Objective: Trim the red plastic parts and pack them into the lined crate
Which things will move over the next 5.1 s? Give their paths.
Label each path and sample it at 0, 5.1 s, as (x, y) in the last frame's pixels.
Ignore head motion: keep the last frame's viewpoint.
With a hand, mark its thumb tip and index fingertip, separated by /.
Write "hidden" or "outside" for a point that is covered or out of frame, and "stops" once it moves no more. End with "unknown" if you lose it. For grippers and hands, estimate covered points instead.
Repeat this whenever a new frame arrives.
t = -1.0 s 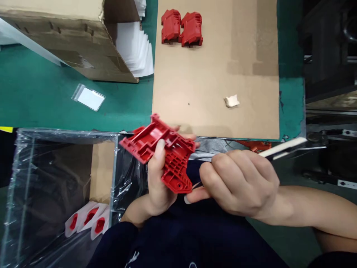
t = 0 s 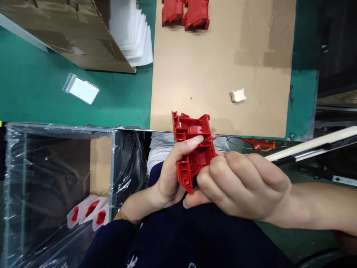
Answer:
right hand: (192, 181)/(204, 170) (238, 125)/(208, 126)

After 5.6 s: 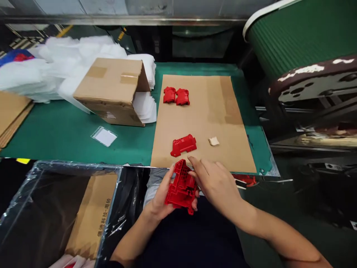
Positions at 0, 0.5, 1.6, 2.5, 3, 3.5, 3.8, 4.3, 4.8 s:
red plastic housing half: (184, 145) (184, 145) (184, 145) (180, 145) (178, 165) (179, 175) (183, 171) (181, 167) (187, 148)
red plastic housing half with ribs: (181, 187) (182, 198) (179, 202) (165, 179) (174, 172) (176, 174) (179, 168) (178, 163) (188, 146)
white utility knife: (239, 183) (245, 187) (193, 179) (227, 131) stops
left hand: (174, 165)/(200, 184) (174, 177)/(199, 186) (173, 179)/(193, 185) (151, 164)/(173, 169) (157, 153)/(182, 157) (167, 157)/(184, 159) (179, 168)/(170, 148) (188, 170)/(174, 150) (178, 134)/(183, 140)
right hand: (194, 171)/(188, 159) (191, 177)/(187, 164) (183, 176)/(182, 170) (190, 137)/(196, 149) (189, 172)/(186, 188) (199, 183)/(194, 196) (189, 189)/(185, 177) (184, 180)/(190, 162) (200, 146)/(205, 141)

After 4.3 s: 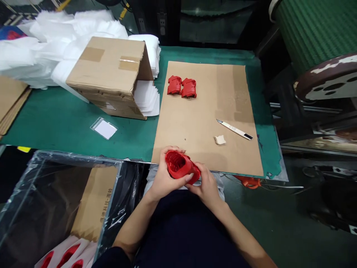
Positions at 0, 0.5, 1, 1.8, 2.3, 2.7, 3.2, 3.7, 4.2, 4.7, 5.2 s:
red plastic housing half: (184, 168) (190, 148) (188, 147) (189, 145) (187, 148) (186, 148) (185, 150) (185, 151) (187, 149) (186, 149) (188, 145)
red plastic housing half with ribs: (180, 163) (192, 144) (190, 143) (190, 142) (189, 145) (187, 144) (186, 147) (186, 147) (189, 146) (188, 145) (191, 142)
small beige pad: (220, 140) (220, 140) hidden hidden hidden hidden hidden hidden hidden hidden (193, 164)
left hand: (191, 173)/(177, 150) (182, 131)/(186, 137) (180, 130)/(185, 138) (178, 131)/(186, 137) (178, 132)/(184, 138) (178, 131)/(184, 139) (178, 132)/(184, 139) (179, 133)/(184, 140) (178, 131)/(184, 139) (178, 131)/(180, 129) (181, 159)/(192, 145)
right hand: (186, 180)/(193, 162) (205, 145)/(210, 139) (198, 143)/(195, 148) (197, 143)/(199, 151) (195, 145)/(197, 152) (197, 147)/(198, 155) (195, 152)/(193, 156) (195, 153)/(193, 159) (199, 148)/(198, 154) (198, 149)/(195, 153) (196, 164)/(190, 161)

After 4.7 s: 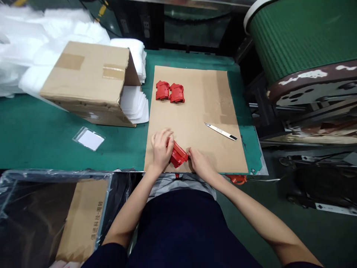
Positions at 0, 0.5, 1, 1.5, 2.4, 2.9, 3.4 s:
small beige pad: hidden (186, 169) (188, 149) (190, 152) (188, 149) (189, 153) (185, 145)
left hand: (169, 138)/(171, 136) (174, 166)/(183, 151) (181, 162)/(182, 147) stops
right hand: (190, 153)/(187, 157) (188, 170)/(183, 167) (188, 149)/(184, 147) (189, 151)/(184, 145) (188, 152)/(184, 143) (189, 152)/(184, 143) (188, 146)/(183, 136)

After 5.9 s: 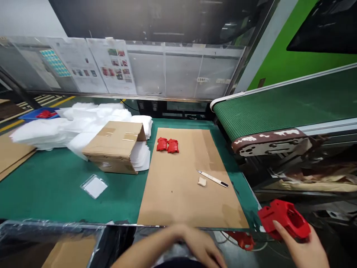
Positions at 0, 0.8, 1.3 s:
red plastic housing half: (284, 221) (217, 229) (185, 223)
red plastic housing half with ribs: (288, 216) (221, 224) (190, 222)
white foam pouch: hidden (197, 173) (198, 185)
right hand: (272, 217)/(284, 217) (209, 234)/(218, 229) (194, 217)/(190, 204)

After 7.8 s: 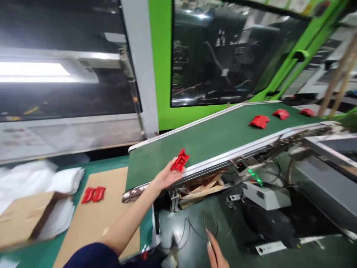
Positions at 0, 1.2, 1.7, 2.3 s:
white utility knife: (209, 238) outside (3, 264) (15, 246)
red plastic housing half: (180, 161) outside outside outside
left hand: (179, 157)/(185, 165) outside unknown
right hand: (207, 241)/(202, 231) outside outside outside

